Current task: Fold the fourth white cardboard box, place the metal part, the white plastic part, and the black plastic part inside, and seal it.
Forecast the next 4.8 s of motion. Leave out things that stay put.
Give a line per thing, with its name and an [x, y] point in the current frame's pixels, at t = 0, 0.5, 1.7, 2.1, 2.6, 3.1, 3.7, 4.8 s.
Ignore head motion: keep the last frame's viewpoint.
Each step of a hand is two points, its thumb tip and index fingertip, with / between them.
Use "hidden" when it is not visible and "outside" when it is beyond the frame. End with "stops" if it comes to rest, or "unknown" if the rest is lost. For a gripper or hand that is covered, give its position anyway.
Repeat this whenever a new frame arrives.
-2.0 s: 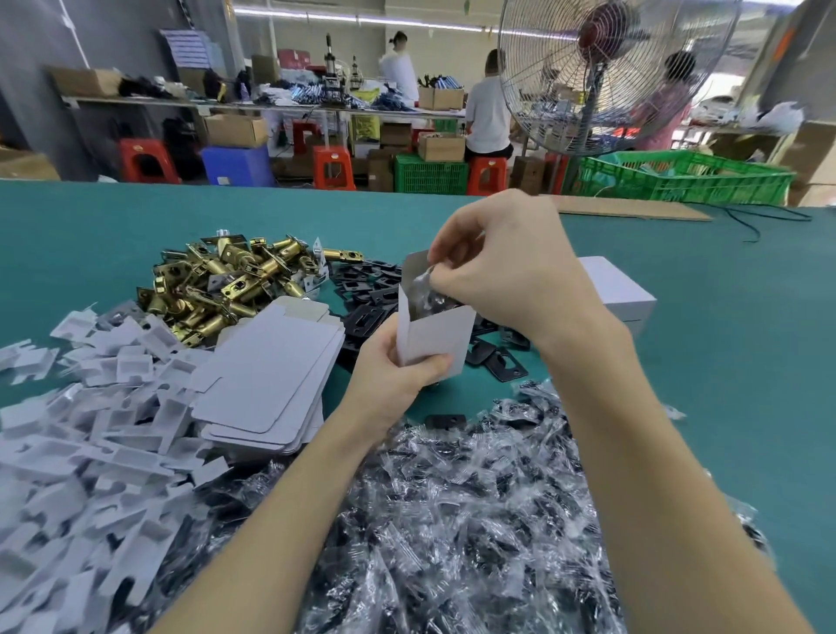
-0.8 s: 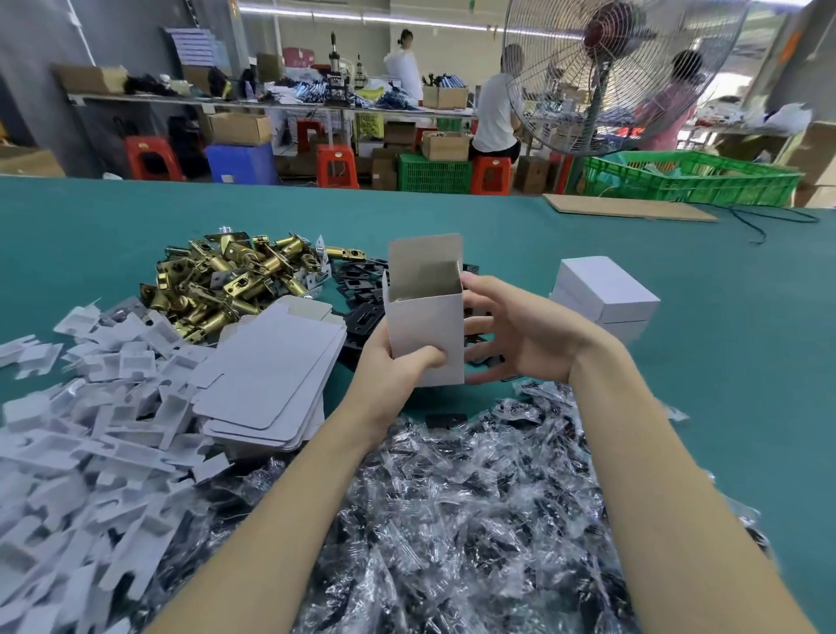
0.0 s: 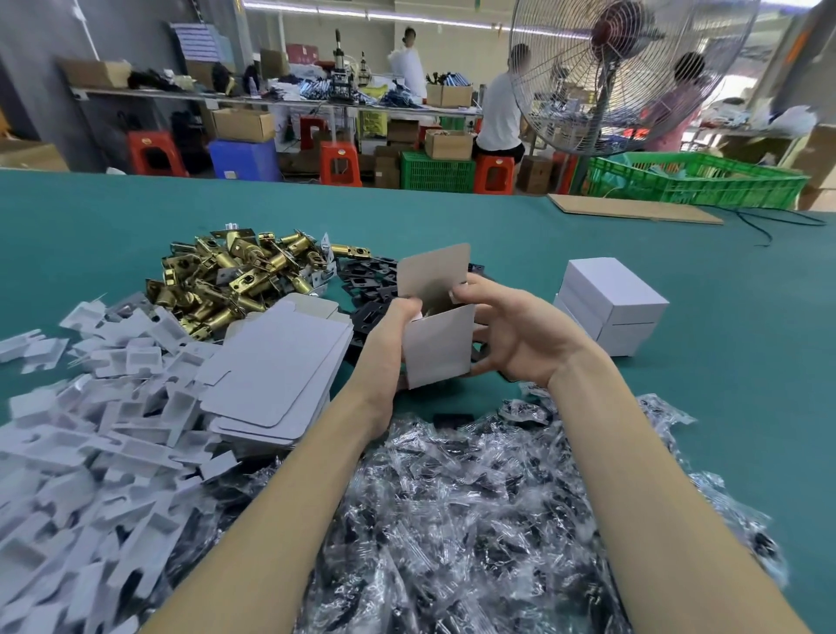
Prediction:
white cardboard box: [438, 336] [446, 334] [460, 351] [462, 350] [454, 347] [458, 351] [451, 351] [518, 250]
left hand: [422, 303]/[449, 310] [415, 278]/[460, 317] [449, 314]/[460, 338] [452, 319]/[458, 337] [446, 313]/[455, 329] [446, 314]/[459, 326] [439, 309]/[455, 322] [431, 315]/[438, 321]
right hand: [450, 296]/[432, 288] [464, 286]/[453, 255] [458, 295]/[447, 283] [464, 286]/[447, 274] [457, 286]/[433, 276] [459, 310]/[436, 279] [452, 303]/[423, 274] [506, 282]/[537, 250]

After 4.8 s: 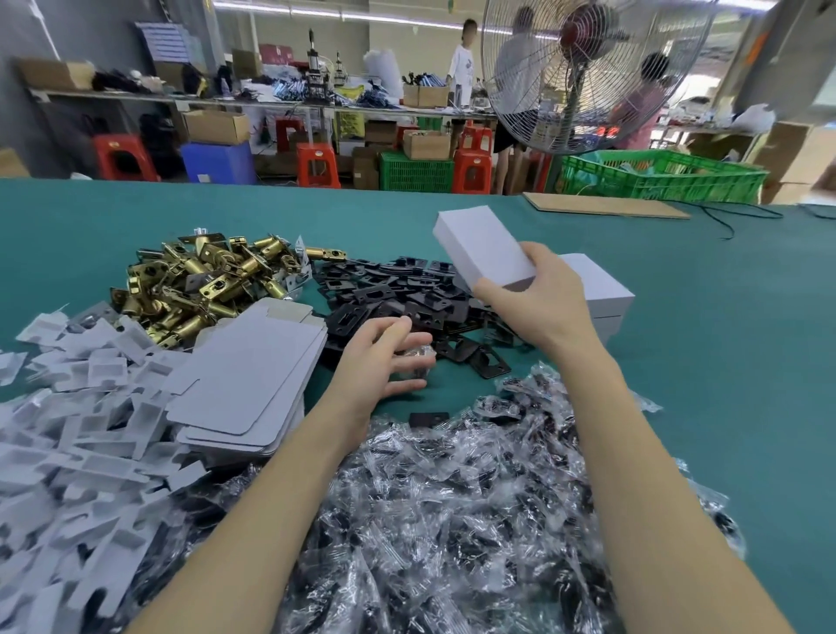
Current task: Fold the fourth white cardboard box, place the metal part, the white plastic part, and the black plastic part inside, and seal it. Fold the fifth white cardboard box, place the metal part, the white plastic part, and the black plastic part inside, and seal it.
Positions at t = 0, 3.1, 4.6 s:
white cardboard box: [483, 248] [590, 266] [590, 266]
white cardboard box: [246, 369] [385, 281] [403, 287]
left hand: [403, 316]/[411, 321] [353, 307]/[385, 305] [451, 337]/[362, 259]
right hand: [475, 280]/[505, 248] [438, 281]/[405, 274] [413, 260]/[411, 254]

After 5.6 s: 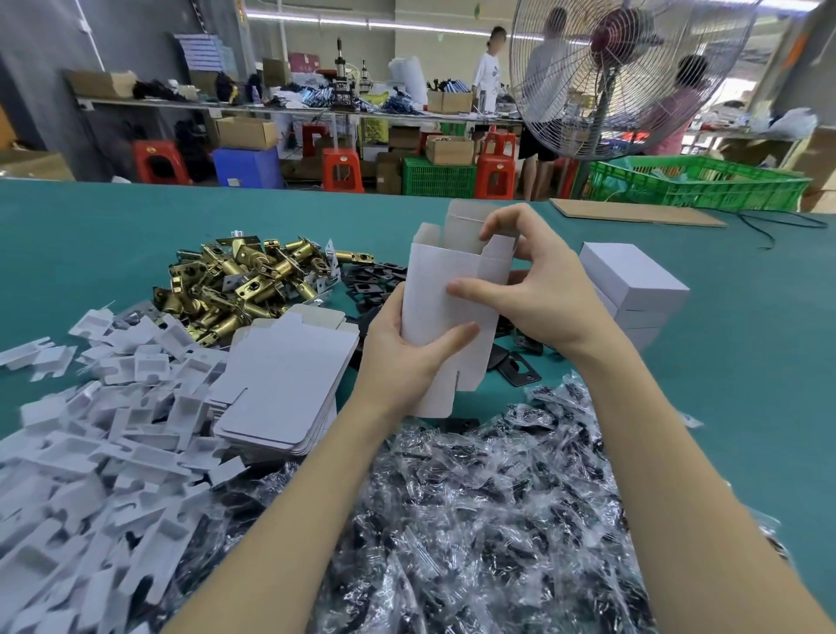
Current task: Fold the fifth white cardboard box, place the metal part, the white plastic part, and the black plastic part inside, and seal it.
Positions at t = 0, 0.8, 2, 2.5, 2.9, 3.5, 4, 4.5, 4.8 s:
white cardboard box: [453, 307] [454, 320] [445, 314] [445, 321] [443, 328] [480, 340] [487, 342] [491, 345] [492, 349]
left hand: [476, 321]/[445, 280] [440, 334]/[433, 308] [415, 282]/[398, 238] [413, 272]/[424, 270] [411, 270]/[410, 251] [415, 263]/[421, 269] [423, 272]/[439, 255] [421, 278]/[439, 262] [424, 284]/[440, 272]
right hand: [450, 282]/[483, 242] [473, 302]/[469, 247] [464, 282]/[472, 237] [465, 293]/[470, 273] [462, 294]/[462, 276] [465, 266]/[452, 258] [466, 266]/[462, 254] [460, 267]/[449, 248] [455, 273]/[443, 256]

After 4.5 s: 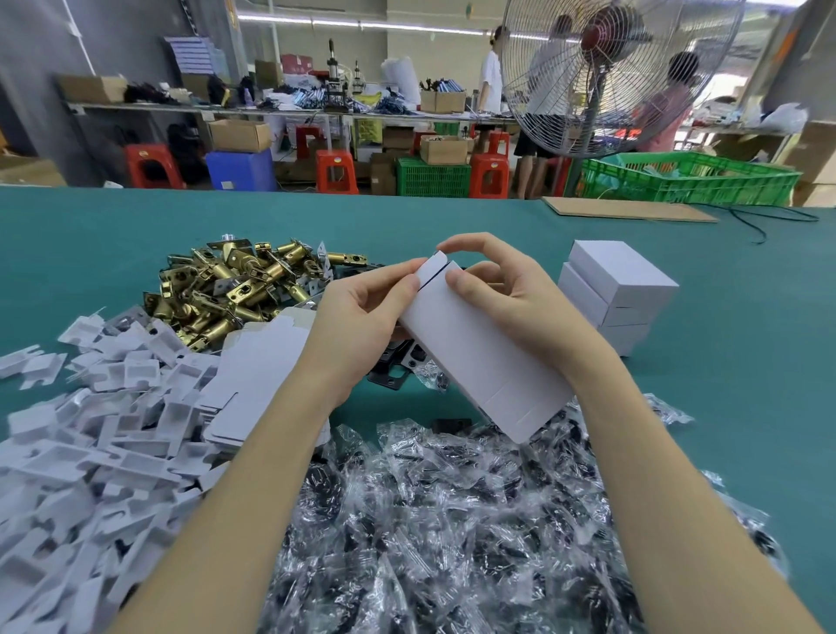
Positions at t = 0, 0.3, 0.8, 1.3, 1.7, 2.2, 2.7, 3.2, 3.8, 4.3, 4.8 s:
white cardboard box: [481, 345] [481, 349] [483, 355] [477, 352] [483, 347] [479, 343] [480, 345] [480, 344] [471, 336] [482, 336] [452, 307]
left hand: [410, 279]/[427, 263] [413, 285]/[429, 273] [425, 277]/[430, 290] [418, 276]/[416, 294] [417, 280]/[430, 279] [408, 274]/[428, 256] [411, 278]/[429, 259] [410, 272]/[430, 258] [427, 276]/[423, 255] [409, 294]/[431, 295] [414, 332]/[438, 316]
right hand: [449, 268]/[437, 249] [443, 274]/[431, 256] [440, 278]/[430, 264] [429, 279]/[421, 271] [445, 269]/[432, 261] [449, 260]/[430, 249] [449, 261]/[429, 251] [451, 257]/[438, 247] [457, 243]/[453, 239] [453, 251]/[447, 255] [456, 316]/[453, 303]

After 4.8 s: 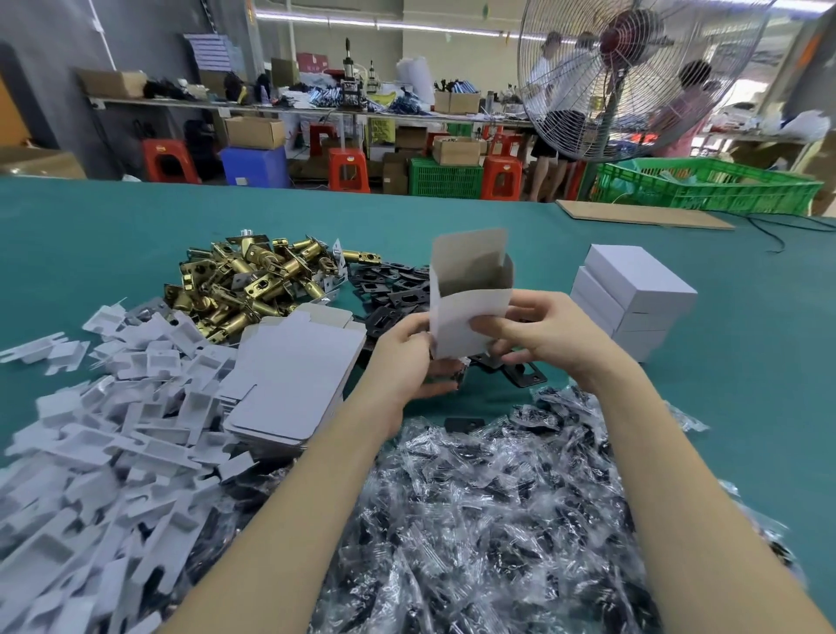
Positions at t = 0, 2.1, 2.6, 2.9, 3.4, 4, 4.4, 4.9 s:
white cardboard box: [469, 307] [446, 311] [461, 319] [464, 322] [475, 325] [467, 320] [462, 326] [460, 331]
brass door latch: hidden [377, 222] [481, 228] [485, 225] [503, 261] hidden hidden hidden
left hand: [430, 331]/[454, 316] [440, 324]/[443, 333] [459, 339]/[454, 330] [468, 353]/[459, 329] [469, 357]/[465, 330] [468, 351]/[463, 328] [462, 352]/[466, 327] [465, 327]/[472, 321]
right hand: [474, 317]/[470, 303] [401, 187]/[389, 181] [513, 216]/[514, 185] [512, 203]/[521, 194] [524, 199]/[544, 232] [486, 221]/[498, 248] [512, 255]/[473, 289] [483, 286]/[448, 325]

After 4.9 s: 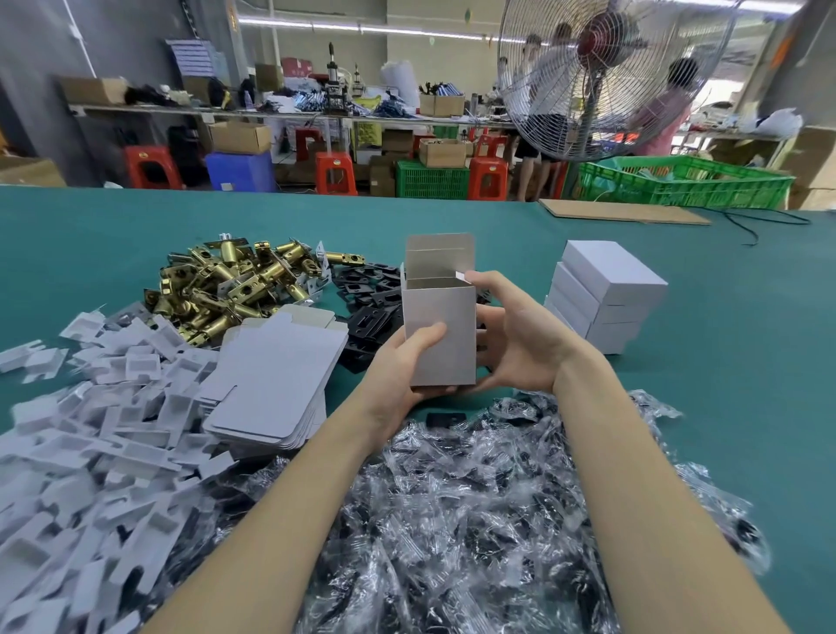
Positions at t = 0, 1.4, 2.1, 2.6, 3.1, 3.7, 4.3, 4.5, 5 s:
white cardboard box: [439, 327] [414, 318] [423, 358] [426, 342] [430, 327] [446, 336] [440, 335] stops
white plastic insert: hidden hidden hidden hidden [401, 252] [441, 274] hidden hidden hidden
left hand: [443, 322]/[451, 317] [373, 290]/[416, 314] [405, 322]/[419, 315] unknown
right hand: [459, 282]/[428, 322] [476, 367]/[472, 346] [319, 293]/[325, 297] [176, 382]/[178, 378] [409, 239]/[415, 236] [454, 263]/[448, 262] [456, 289]/[425, 295] [480, 252]/[455, 257] [482, 277]/[465, 266]

